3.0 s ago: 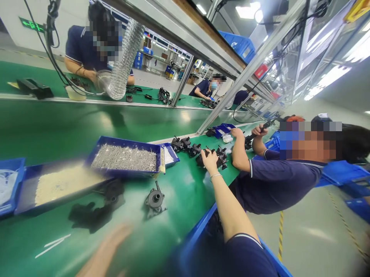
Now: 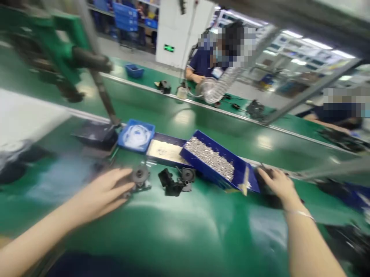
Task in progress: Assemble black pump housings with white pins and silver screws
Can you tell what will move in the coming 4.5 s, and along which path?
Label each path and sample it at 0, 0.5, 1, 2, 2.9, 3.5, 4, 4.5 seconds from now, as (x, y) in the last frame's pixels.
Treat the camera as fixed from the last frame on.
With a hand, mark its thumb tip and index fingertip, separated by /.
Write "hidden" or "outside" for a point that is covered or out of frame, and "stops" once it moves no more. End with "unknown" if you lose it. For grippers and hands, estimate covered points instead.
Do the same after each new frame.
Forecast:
black pump housing: hidden (266, 205) (230, 235) hidden (146, 205) stops
black pump housing: hidden (283, 205) (249, 228) (172, 196) (166, 195) stops
black pump housing: (279, 194) (279, 194) (279, 194) (198, 215) (186, 222) (189, 224) stops

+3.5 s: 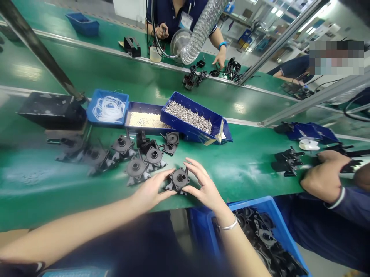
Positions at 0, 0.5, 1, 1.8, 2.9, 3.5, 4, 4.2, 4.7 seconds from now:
left hand: (174, 193)/(174, 171) (178, 192)/(176, 173) (177, 193)/(174, 174) (181, 193)/(181, 165) (181, 192)/(175, 162) (181, 190)/(177, 162) (183, 187)/(192, 158) (191, 118)/(195, 113) (189, 120)/(187, 120)
right hand: (184, 188)/(185, 166) (197, 125)/(198, 126) (196, 120)/(198, 123) (191, 163)/(192, 161) (187, 178)/(177, 168) (206, 137)/(205, 128) (200, 121)/(198, 122) (203, 118)/(198, 118) (216, 137)/(215, 135)

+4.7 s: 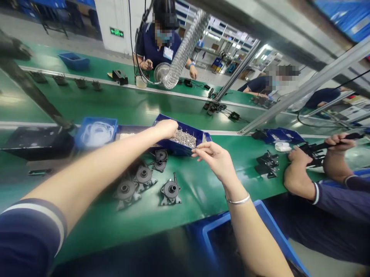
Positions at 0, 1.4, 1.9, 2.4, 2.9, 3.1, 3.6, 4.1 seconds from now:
left hand: (174, 137)/(172, 137) (165, 187)/(166, 190) (158, 197)/(164, 193) (175, 207)/(174, 177) (176, 208)/(177, 182) (175, 207)/(176, 182) (175, 207)/(175, 182) (176, 210)/(176, 184)
right hand: (196, 151)/(195, 149) (184, 139)/(185, 140) (185, 135)/(184, 136) (186, 134)/(184, 132) (188, 197)/(179, 195) (179, 203)/(171, 202) (179, 205)/(171, 199) (179, 215)/(177, 198)

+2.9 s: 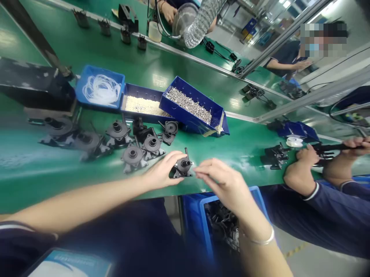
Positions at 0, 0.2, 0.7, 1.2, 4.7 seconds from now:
black pump housing: (183, 166) (182, 166) (182, 166) (183, 169) (266, 125)
left hand: (183, 179)/(188, 156) (182, 179)/(187, 156) (181, 178)/(186, 156) (181, 181)/(186, 158) (178, 178)/(193, 169)
right hand: (203, 172)/(193, 169) (189, 176)/(181, 174) (188, 177)/(181, 171) (185, 186)/(187, 171) (261, 119)/(271, 123)

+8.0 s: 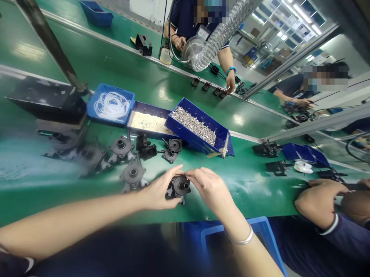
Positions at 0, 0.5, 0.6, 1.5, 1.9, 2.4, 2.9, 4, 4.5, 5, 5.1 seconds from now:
left hand: (178, 200)/(182, 166) (178, 200)/(180, 166) (178, 200)/(180, 166) (179, 205)/(182, 173) (196, 127)/(200, 123) (196, 127)/(193, 126) (196, 157)/(193, 155) (175, 186)/(175, 184) (177, 200)/(184, 167) (181, 200)/(185, 175) (181, 200)/(185, 176)
right hand: (190, 177)/(187, 177) (189, 181)/(181, 172) (190, 183)/(183, 171) (203, 134)/(203, 136) (209, 129)/(207, 129) (210, 128)/(208, 128) (217, 170)/(216, 166) (193, 197)/(191, 190) (219, 174)/(219, 164) (197, 130)/(199, 130) (197, 129)/(199, 130)

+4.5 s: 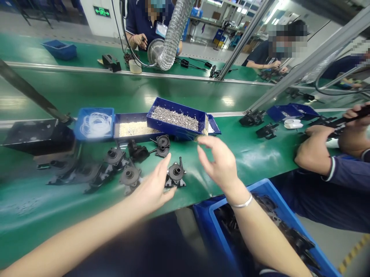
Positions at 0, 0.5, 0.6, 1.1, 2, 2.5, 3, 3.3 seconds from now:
left hand: (173, 186)/(170, 156) (179, 186)/(177, 164) (179, 186)/(177, 165) (178, 187)/(177, 165) (177, 200)/(166, 164) (153, 123)/(153, 124) (156, 122)/(157, 125) (157, 122)/(158, 124)
right hand: (198, 151)/(195, 143) (177, 123)/(179, 122) (177, 122)/(179, 122) (177, 120)/(176, 119) (183, 117)/(181, 117) (178, 120)/(175, 119) stops

